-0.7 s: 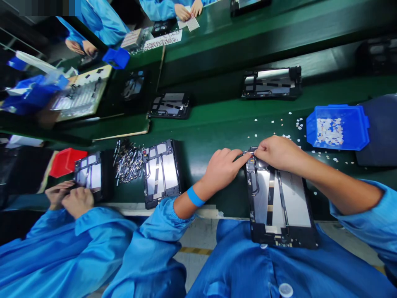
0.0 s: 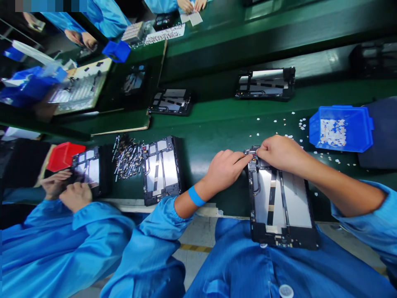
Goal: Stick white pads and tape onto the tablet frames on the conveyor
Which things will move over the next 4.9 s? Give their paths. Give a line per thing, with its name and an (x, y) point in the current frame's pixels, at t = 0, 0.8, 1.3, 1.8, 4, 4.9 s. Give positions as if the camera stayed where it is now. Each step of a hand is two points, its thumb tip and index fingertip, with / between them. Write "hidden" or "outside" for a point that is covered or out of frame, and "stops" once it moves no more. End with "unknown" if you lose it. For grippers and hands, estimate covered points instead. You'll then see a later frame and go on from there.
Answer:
left hand: (243, 164)/(251, 157) (243, 163)/(251, 155) (242, 162)/(252, 155) (241, 157)/(253, 156) (242, 211)/(232, 201) (336, 282)/(311, 256)
right hand: (260, 151)/(265, 159) (260, 151)/(263, 158) (267, 165)/(254, 162) (352, 196)/(340, 177) (387, 181)/(387, 193) outside

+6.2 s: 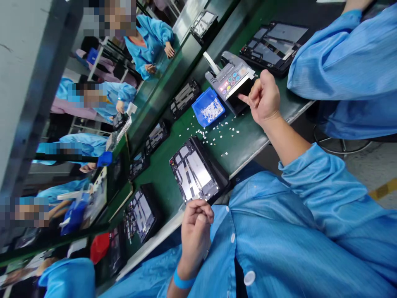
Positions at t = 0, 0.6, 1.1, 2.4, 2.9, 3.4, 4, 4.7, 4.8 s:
left hand: (201, 215)/(204, 205) (195, 214)/(200, 206) (183, 222)/(190, 212) (178, 231)/(186, 220) (176, 227)/(185, 216) (178, 228)/(186, 216) (170, 237)/(174, 226) (178, 227)/(187, 217) (179, 228)/(187, 218)
right hand: (258, 70)/(250, 94) (243, 96)/(243, 98) (243, 94)/(240, 99) (226, 122)/(237, 122) (245, 92)/(248, 93) (254, 87)/(252, 86) (239, 91)/(243, 97) stops

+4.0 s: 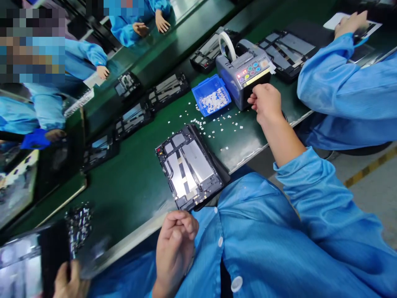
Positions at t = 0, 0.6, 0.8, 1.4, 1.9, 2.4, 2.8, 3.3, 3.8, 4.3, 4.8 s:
left hand: (166, 244)/(168, 230) (176, 230)/(184, 218) (176, 231)/(184, 218) (180, 231)/(188, 218) (176, 235)/(184, 223) (177, 235)/(184, 222) (178, 231)/(185, 219) (180, 231)/(186, 218) (180, 228)/(188, 218) (181, 228)/(189, 217) (184, 225)/(190, 215)
right hand: (253, 86)/(256, 93) (258, 85)/(254, 95) (255, 86)/(253, 93) (253, 84)/(248, 90) (267, 98)/(267, 99) (262, 84)/(262, 86) (260, 87)/(258, 92) (259, 93)/(257, 95) (259, 89)/(256, 90) (263, 93)/(258, 87) (260, 89)/(256, 85)

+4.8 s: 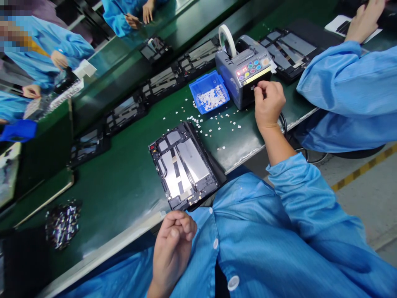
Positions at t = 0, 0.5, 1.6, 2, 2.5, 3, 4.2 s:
left hand: (175, 228)/(183, 217) (178, 228)/(185, 217) (172, 232)/(179, 220) (175, 230)/(182, 219) (169, 238)/(178, 225) (153, 239)/(166, 227) (137, 170)/(141, 164)
right hand: (259, 88)/(255, 84) (256, 88)/(252, 86) (260, 92)/(254, 96) (268, 111)/(263, 110) (268, 111)/(266, 113) (270, 119)/(269, 120) (252, 98)/(261, 102)

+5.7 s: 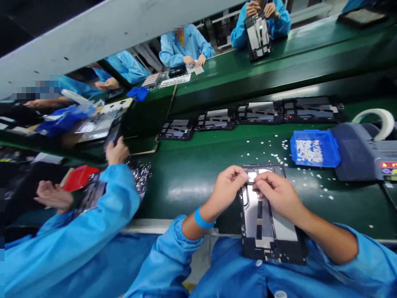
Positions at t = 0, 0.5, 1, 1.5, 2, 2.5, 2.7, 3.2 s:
strip of black tape: (251, 181) (245, 172) (245, 171) stops
left hand: (247, 175)/(244, 178) (239, 185)/(241, 188) (241, 175)/(243, 178) (242, 170)/(243, 173) (243, 170)/(244, 174) (242, 171)/(242, 173) (243, 172)/(242, 172) (245, 172)/(243, 169)
right hand: (259, 181)/(256, 184) (261, 174)/(248, 171) stops

